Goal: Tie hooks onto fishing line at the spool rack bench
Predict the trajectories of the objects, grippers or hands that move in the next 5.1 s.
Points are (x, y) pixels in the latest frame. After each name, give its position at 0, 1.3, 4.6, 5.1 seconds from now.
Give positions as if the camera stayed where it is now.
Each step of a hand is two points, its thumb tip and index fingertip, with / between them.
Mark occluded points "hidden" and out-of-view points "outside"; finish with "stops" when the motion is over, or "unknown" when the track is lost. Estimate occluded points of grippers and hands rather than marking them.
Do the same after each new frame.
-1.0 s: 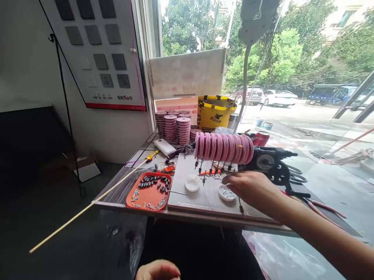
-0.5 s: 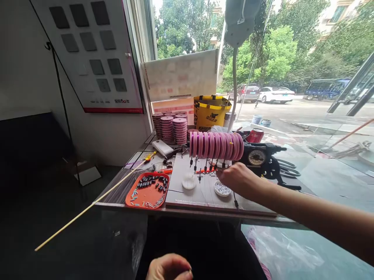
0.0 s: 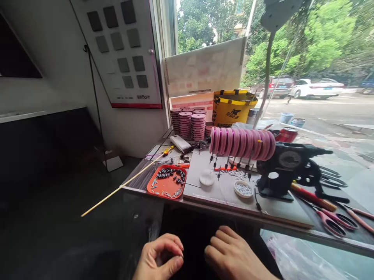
right hand: (208, 247)/(214, 262) (227, 245)/(218, 226) (217, 239)/(215, 243) (217, 238)/(212, 234)

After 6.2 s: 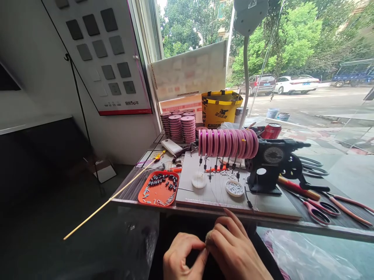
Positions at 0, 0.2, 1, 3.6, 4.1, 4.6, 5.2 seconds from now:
left hand: (204, 245)/(205, 252) (205, 244)/(205, 252) (211, 252)/(208, 242) (162, 193)/(167, 195) (163, 195)/(167, 197) (179, 208)/(174, 213) (196, 236)/(180, 236)
right hand: (212, 237)/(210, 248) (214, 234)/(213, 250) (218, 233)/(222, 245) unknown

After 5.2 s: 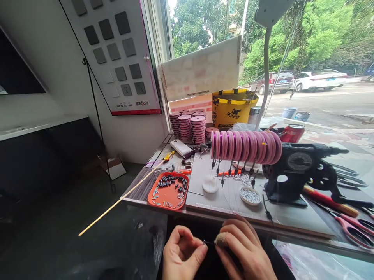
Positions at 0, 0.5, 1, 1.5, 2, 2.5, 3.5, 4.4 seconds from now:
small black tackle connector: (206, 243) (210, 247) (211, 236) hidden hidden hidden hidden hidden
right hand: (222, 244)/(219, 247) (219, 244)/(218, 254) (218, 239)/(216, 244) (209, 203)/(208, 213) (211, 204)/(209, 214) (215, 203)/(213, 213) (242, 203)/(242, 211) (243, 204)/(240, 215)

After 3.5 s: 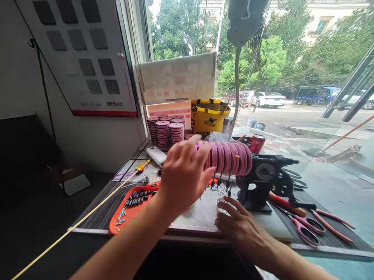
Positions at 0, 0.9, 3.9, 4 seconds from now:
bunch of thin fishing lines with black stoppers: (217, 187) (212, 194) (209, 195) (209, 195)
left hand: (211, 167)/(208, 148) (230, 169)/(229, 146) unknown
right hand: (220, 222)/(220, 232) (221, 225)/(219, 238) (224, 236)/(215, 236) (224, 237)/(214, 236)

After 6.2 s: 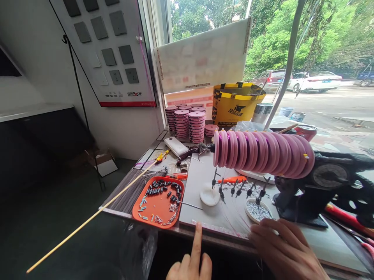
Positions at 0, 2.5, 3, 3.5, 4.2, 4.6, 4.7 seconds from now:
bunch of thin fishing lines with black stoppers: (236, 194) (239, 191) (243, 190) (243, 194) (244, 196) stops
right hand: (267, 247)/(248, 240) (272, 232)/(264, 236) (269, 241)/(263, 256) (248, 239)/(247, 244) (242, 245)/(250, 253) (244, 252)/(255, 265) (246, 247)/(258, 266)

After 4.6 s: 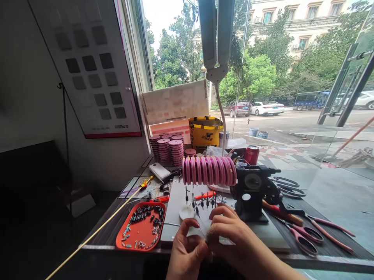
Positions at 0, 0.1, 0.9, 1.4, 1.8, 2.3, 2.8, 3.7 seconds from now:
left hand: (205, 244)/(199, 228) (206, 249)/(204, 230) (210, 238)/(216, 258) (213, 248)/(215, 261) (210, 252)/(208, 253) (215, 255)/(217, 268) (213, 252)/(210, 253) (212, 257)/(212, 256)
right hand: (204, 248)/(210, 254) (206, 244)/(212, 255) (209, 238)/(215, 249) (208, 239)/(217, 253) (222, 249)/(219, 238) (214, 246)/(214, 251) (218, 246)/(213, 239) (218, 248)/(214, 241)

